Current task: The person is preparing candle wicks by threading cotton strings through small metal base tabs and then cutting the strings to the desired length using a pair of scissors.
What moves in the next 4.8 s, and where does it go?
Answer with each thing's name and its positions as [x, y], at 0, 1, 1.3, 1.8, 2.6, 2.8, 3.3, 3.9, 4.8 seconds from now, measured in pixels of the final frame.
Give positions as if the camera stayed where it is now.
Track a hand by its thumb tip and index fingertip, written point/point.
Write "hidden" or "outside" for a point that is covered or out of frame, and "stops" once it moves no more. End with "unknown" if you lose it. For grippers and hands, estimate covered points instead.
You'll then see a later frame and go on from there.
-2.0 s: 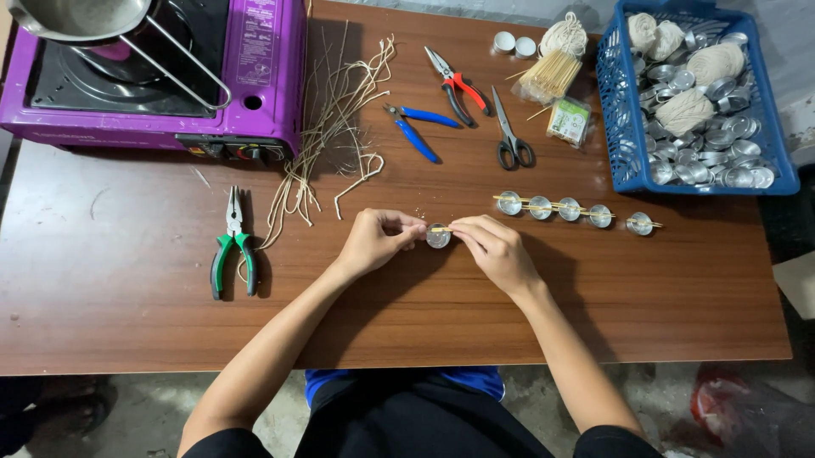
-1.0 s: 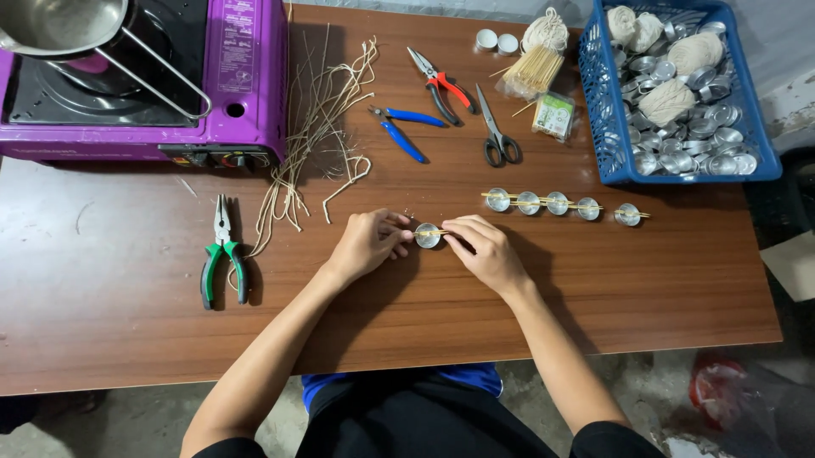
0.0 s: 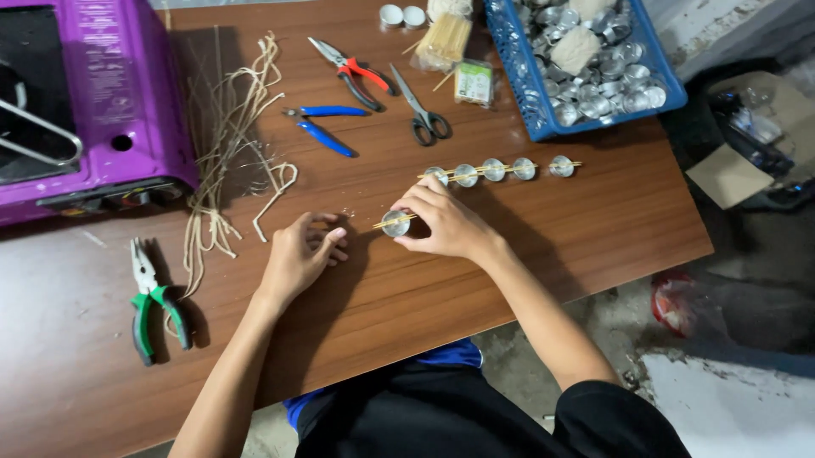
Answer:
metal tealight cup with wooden wick holder: [396, 224] [572, 192] stops
empty metal tealight cup: hidden hidden hidden hidden hidden [604, 83] [589, 90] [581, 86] [362, 233]
left hand: [341, 231]/[336, 220] [353, 230]/[354, 222] [353, 231]/[354, 223] [356, 232]/[356, 224] [355, 233]/[356, 225] [355, 232]/[355, 229] [355, 234]/[356, 227] [353, 235]/[355, 227] [280, 222]/[271, 206]
right hand: [396, 240]/[395, 211] [569, 211]/[577, 181] [571, 205]/[578, 177] [602, 160]/[620, 129] [580, 100]/[579, 94] [588, 85]/[590, 85] [581, 94]/[580, 89] [572, 98]/[577, 73] [363, 251]/[363, 227]

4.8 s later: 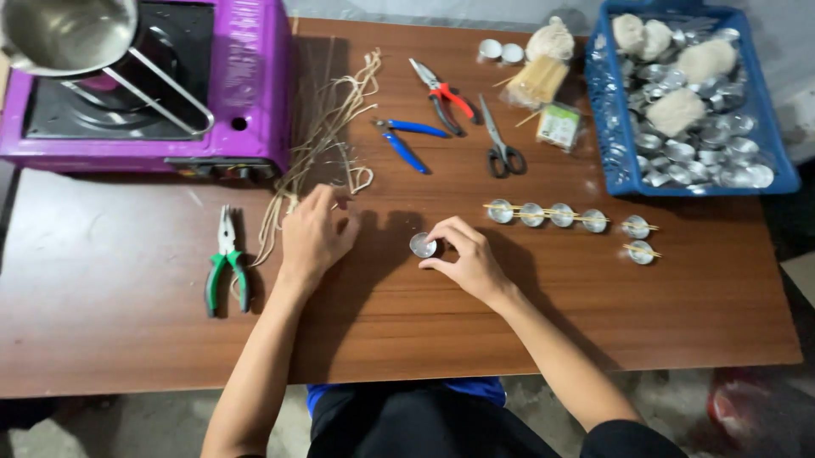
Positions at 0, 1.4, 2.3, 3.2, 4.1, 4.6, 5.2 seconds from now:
left hand: [354, 215]/[351, 199] [335, 197]/[334, 187] [313, 247]/[300, 253] [392, 220]/[387, 218] [389, 213]/[377, 225] [385, 221]/[380, 220] [385, 219]/[377, 223]
right hand: [420, 261]/[426, 240] [424, 261]/[434, 232] [427, 255]/[435, 231] [575, 161]/[580, 149] [548, 124]/[562, 125] [588, 140]/[590, 146] [575, 161]/[574, 167]

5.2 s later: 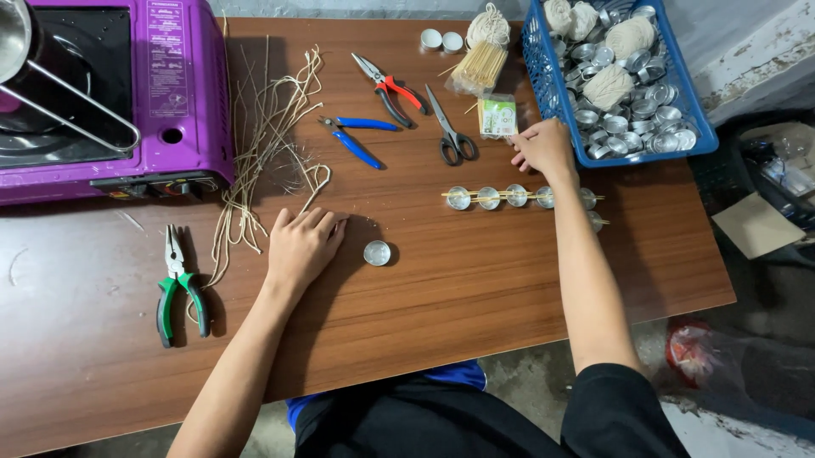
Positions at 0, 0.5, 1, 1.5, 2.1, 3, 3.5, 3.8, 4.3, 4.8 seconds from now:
pair of wooden toothpicks: hidden [518, 138] [515, 139] [516, 143] [428, 226] [412, 242] [385, 203] stops
left hand: [339, 224]/[331, 229] [339, 224]/[332, 227] [338, 226]/[332, 228] [338, 224]/[335, 225] [344, 225]/[341, 216] [351, 221]/[353, 209] [378, 204]/[384, 191] [376, 203]/[379, 197] [378, 215]/[380, 204] [374, 216]/[380, 205]
right hand: [515, 141]/[515, 147] [519, 146]/[519, 147] [518, 145]/[520, 144] [526, 155]/[526, 153] [449, 236]/[448, 238] [422, 248]/[429, 250] [387, 211]/[386, 206] [387, 214]/[385, 205] [389, 208]/[383, 196] [389, 210]/[382, 199]

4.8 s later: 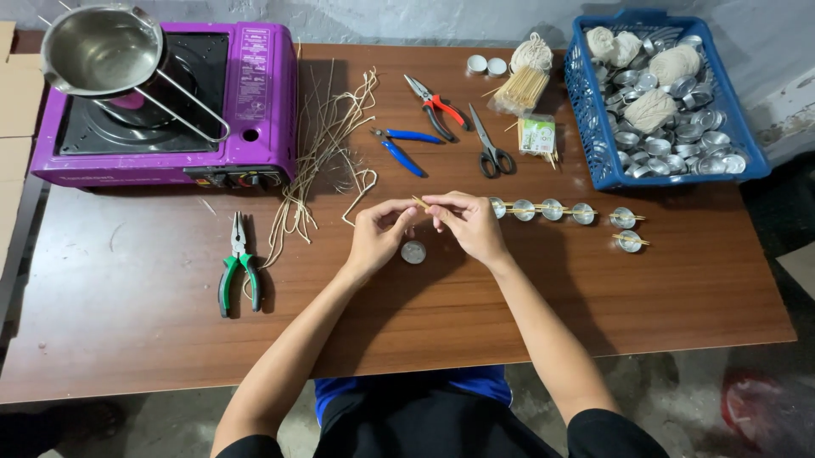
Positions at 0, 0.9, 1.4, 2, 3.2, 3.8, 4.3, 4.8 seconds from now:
pair of wooden toothpicks: [424, 204] [418, 209] [419, 208] [420, 209] [417, 206] [421, 202] [421, 208] [409, 223]
left hand: [415, 212]/[421, 202] [418, 212]/[419, 209] [417, 211]/[419, 208] [415, 211]/[419, 203] [418, 209]/[420, 209] [424, 215]/[424, 205] [406, 211]/[407, 205] [402, 212]/[404, 210]
right hand: [429, 206]/[424, 196] [425, 219]/[422, 208] [425, 217]/[421, 201] [427, 215]/[421, 201] [426, 211]/[420, 215] [434, 207]/[422, 207] [434, 211]/[423, 207] [420, 222]/[408, 219]

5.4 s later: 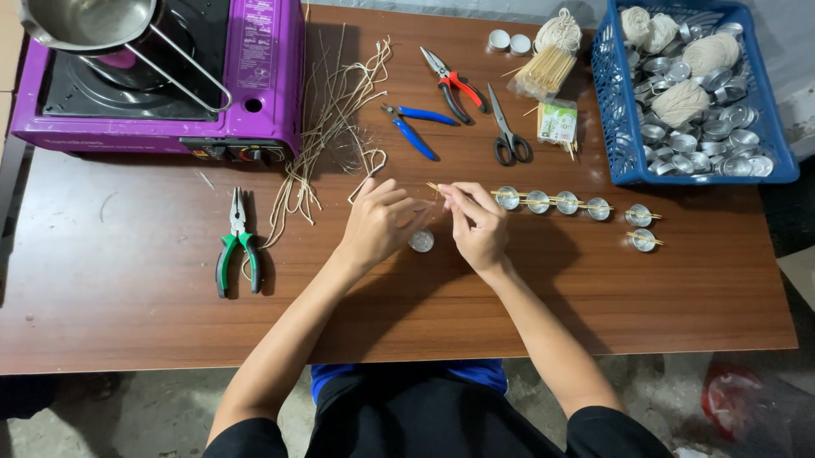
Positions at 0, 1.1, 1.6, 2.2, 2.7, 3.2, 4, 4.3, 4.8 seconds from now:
pair of wooden toothpicks: [438, 190] [432, 195] [428, 198] [424, 211] [434, 191] [436, 201] [429, 196] [427, 197] [434, 202]
left hand: [427, 210]/[425, 210] [423, 208]/[424, 206] [412, 198]/[404, 213] [416, 203]/[411, 205] [424, 205]/[418, 206] [403, 195]/[398, 210] [421, 206]/[417, 205] [412, 201]/[402, 209] [414, 204]/[405, 206]
right hand: [452, 193]/[441, 187] [448, 195]/[434, 193] [444, 202]/[434, 198] [435, 208]/[429, 209] [444, 195]/[438, 191] [444, 205]/[431, 205] [440, 199]/[435, 196] [439, 200]/[434, 196] [442, 205]/[432, 203]

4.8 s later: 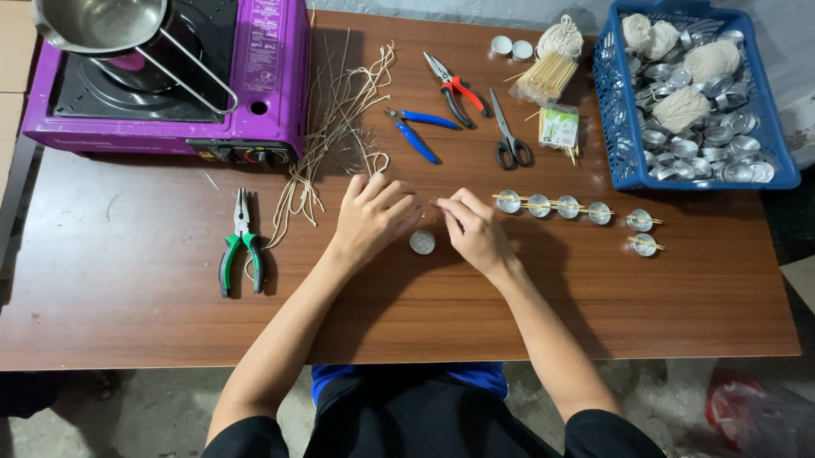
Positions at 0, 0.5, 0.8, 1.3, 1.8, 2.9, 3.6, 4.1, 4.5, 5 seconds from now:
pair of wooden toothpicks: [436, 204] [427, 210] [425, 212] [427, 216] [427, 220] [427, 213] [429, 207] [426, 191] [408, 180] [400, 170]
left hand: [416, 205]/[408, 207] [420, 215]/[421, 197] [420, 219]/[415, 185] [424, 223]/[421, 203] [427, 229]/[422, 197] [423, 219]/[414, 170] [427, 207]/[421, 173] [422, 199]/[429, 191] [411, 188]/[412, 182] [395, 176]/[394, 172]
right hand: [443, 206]/[434, 204] [437, 212]/[432, 210] [434, 212]/[428, 215] [438, 218]/[429, 218] [432, 220]/[431, 219] [432, 214]/[430, 211] [431, 209]/[430, 201] [421, 205]/[435, 188] [428, 192]/[435, 166] [442, 105]/[461, 101]

